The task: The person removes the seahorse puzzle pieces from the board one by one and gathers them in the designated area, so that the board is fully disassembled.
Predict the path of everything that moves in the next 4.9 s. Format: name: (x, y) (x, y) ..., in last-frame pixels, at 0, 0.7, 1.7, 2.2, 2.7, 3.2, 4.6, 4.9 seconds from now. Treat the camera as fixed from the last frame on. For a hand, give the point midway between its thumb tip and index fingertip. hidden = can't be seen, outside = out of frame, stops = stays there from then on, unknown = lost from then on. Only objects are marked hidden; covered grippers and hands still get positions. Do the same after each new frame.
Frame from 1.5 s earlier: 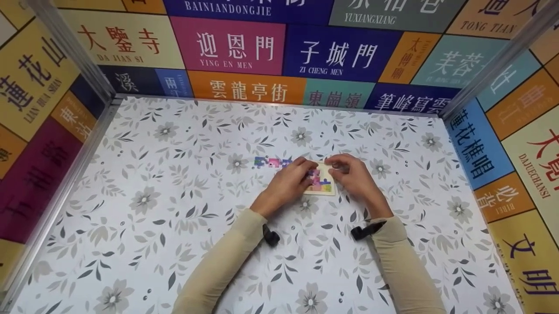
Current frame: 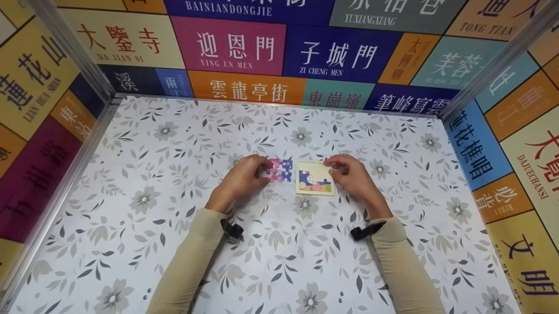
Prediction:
blue puzzle piece with white patch: (304, 176) (304, 176) (304, 176) (305, 177) (304, 176) (304, 175) hidden (265, 167)
left hand: (275, 170) (278, 170) (309, 170) (310, 171) (310, 172) (310, 171) (287, 162) (278, 163)

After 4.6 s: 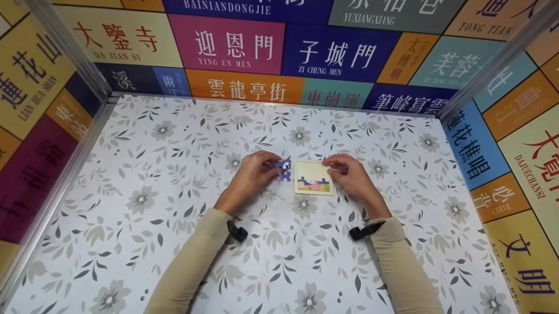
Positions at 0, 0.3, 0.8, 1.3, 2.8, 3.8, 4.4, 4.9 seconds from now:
left hand: (286, 161) (277, 163) (265, 168) (261, 172) (301, 177) (329, 181) (331, 178) (331, 176)

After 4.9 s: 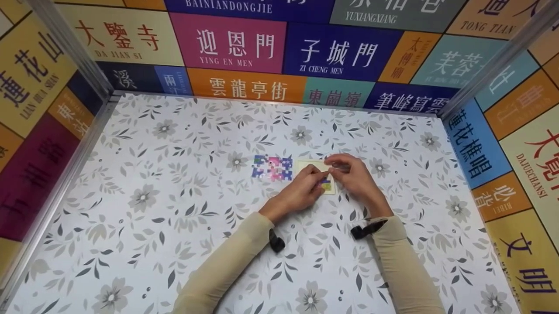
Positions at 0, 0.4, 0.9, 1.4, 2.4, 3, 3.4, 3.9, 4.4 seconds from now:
blue and lime green puzzle piece: (326, 185) (326, 185) (326, 185) (327, 185) (322, 183) (325, 184) (327, 189) (315, 182) (295, 181)
left hand: (332, 175) (331, 179) (332, 177) (332, 178) (331, 179) (334, 180) (337, 185) (324, 177) (303, 176)

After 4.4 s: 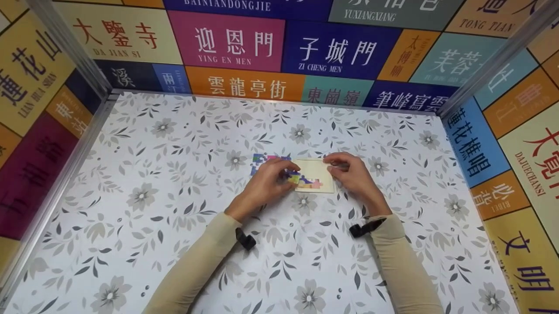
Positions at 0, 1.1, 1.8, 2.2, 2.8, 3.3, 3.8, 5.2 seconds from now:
left hand: (302, 174) (293, 179) (293, 178) (303, 179) (323, 179) stops

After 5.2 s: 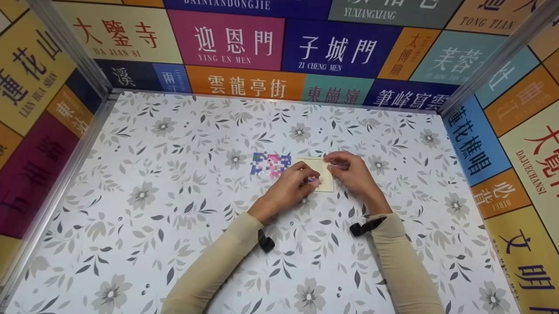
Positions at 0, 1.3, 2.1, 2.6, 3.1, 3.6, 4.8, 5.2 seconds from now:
pink and orange puzzle piece: (314, 181) (316, 182) (301, 175) (286, 172) (274, 178) (272, 184) hidden hidden
left hand: (323, 176) (324, 175) (309, 165) (294, 165) (283, 172) (281, 180) (284, 181) (298, 178)

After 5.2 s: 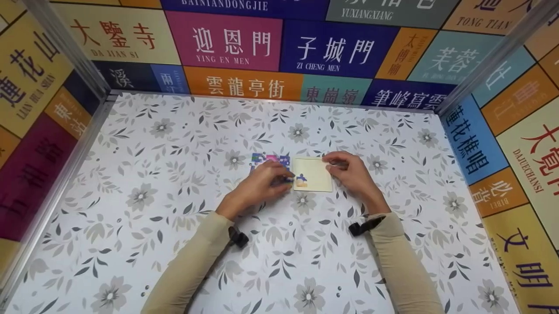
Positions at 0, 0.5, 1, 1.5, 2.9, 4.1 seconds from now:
blue and yellow-orange puzzle piece: (301, 181) (301, 180) (301, 181) (300, 180) (290, 176) (256, 181)
left hand: (297, 178) (312, 176) (310, 178) (310, 178) (300, 170) (263, 175)

